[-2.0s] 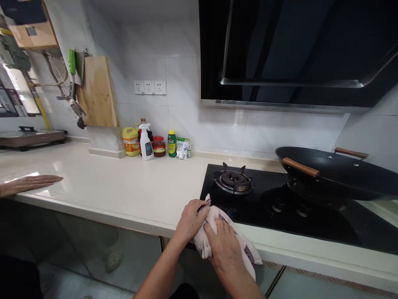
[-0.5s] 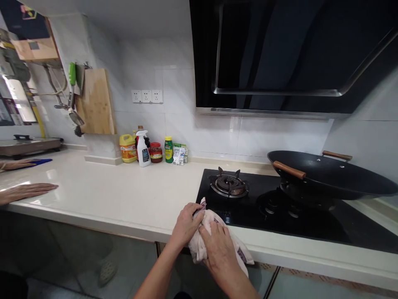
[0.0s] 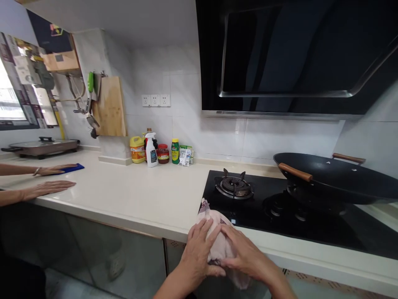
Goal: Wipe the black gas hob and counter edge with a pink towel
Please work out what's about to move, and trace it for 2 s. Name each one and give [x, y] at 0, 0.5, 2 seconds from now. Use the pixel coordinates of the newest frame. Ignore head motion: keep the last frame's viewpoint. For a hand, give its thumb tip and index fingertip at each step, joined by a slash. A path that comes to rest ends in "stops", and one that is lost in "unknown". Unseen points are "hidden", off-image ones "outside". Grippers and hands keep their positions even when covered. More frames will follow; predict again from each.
pink towel: [219, 241] [241, 246] [228, 244]
left hand: [223, 274]/[219, 229] [252, 262]/[255, 241] [233, 263]/[231, 242]
right hand: [225, 260]/[216, 229] [253, 228]/[249, 223] [251, 229]/[248, 222]

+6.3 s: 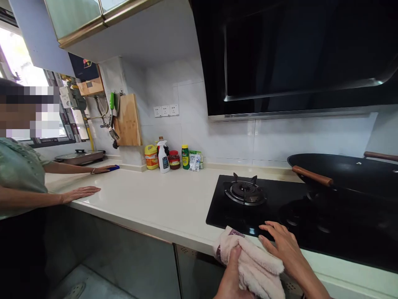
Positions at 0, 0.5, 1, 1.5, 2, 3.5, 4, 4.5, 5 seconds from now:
pink towel: [250, 262] [196, 248] [171, 245] [163, 219] [177, 224] [201, 219] [200, 212] [183, 216] [201, 197]
left hand: [238, 244]/[253, 247] [189, 233]/[191, 231] [166, 234]/[168, 231] [168, 216]/[158, 207] [176, 224]/[174, 213] [204, 219]/[203, 206] [204, 215]/[200, 203] [187, 218]/[185, 205] [210, 195]/[203, 188]

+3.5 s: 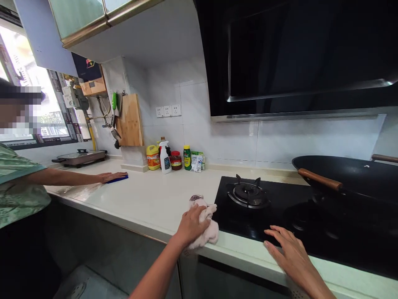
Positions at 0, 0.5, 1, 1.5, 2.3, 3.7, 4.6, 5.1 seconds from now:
pink towel: [203, 223] [201, 215] [185, 219] [202, 199] [183, 226] [208, 200] [244, 238] [246, 236]
left hand: [206, 222]/[204, 209] [206, 218]/[202, 206] [189, 221]/[187, 208] [211, 198]/[204, 190] [185, 227]/[188, 213] [212, 201]/[211, 194] [251, 255]/[254, 239] [255, 241]/[253, 222]
right hand: [267, 242]/[264, 234] [266, 241]/[263, 233] [267, 243]/[264, 235] [266, 242]/[264, 235] [266, 243]/[263, 234] [266, 241]/[263, 233] [269, 236]/[264, 230] [272, 235]/[267, 229]

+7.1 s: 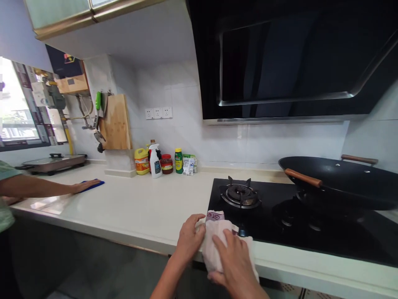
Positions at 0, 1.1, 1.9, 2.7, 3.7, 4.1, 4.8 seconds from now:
pink towel: [227, 247] [294, 258] [271, 240] [243, 239] [331, 262] [262, 249] [254, 245]
right hand: [212, 274]/[212, 238] [293, 261]/[292, 250] [268, 234]/[262, 225] [233, 235]/[230, 224] [331, 257]/[331, 251] [253, 251]/[249, 239] [248, 238]/[245, 234]

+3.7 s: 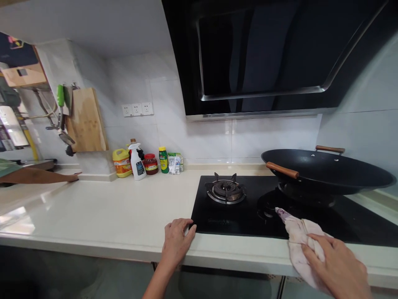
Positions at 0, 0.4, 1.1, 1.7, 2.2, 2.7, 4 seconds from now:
pink towel: [308, 249] [245, 245] [237, 242] [279, 239] [236, 239] [282, 243] [314, 255]
right hand: [307, 245]/[308, 239] [237, 248]/[233, 236] [232, 236]/[230, 231] [272, 224]/[271, 220] [227, 237]/[222, 227] [279, 239]/[277, 230] [312, 259]/[318, 253]

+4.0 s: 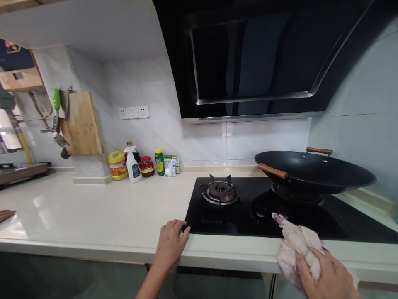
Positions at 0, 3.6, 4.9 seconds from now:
pink towel: [302, 252] [241, 254] [264, 255]
right hand: [300, 256]/[306, 251] [238, 271]/[240, 251] [258, 273]/[252, 248]

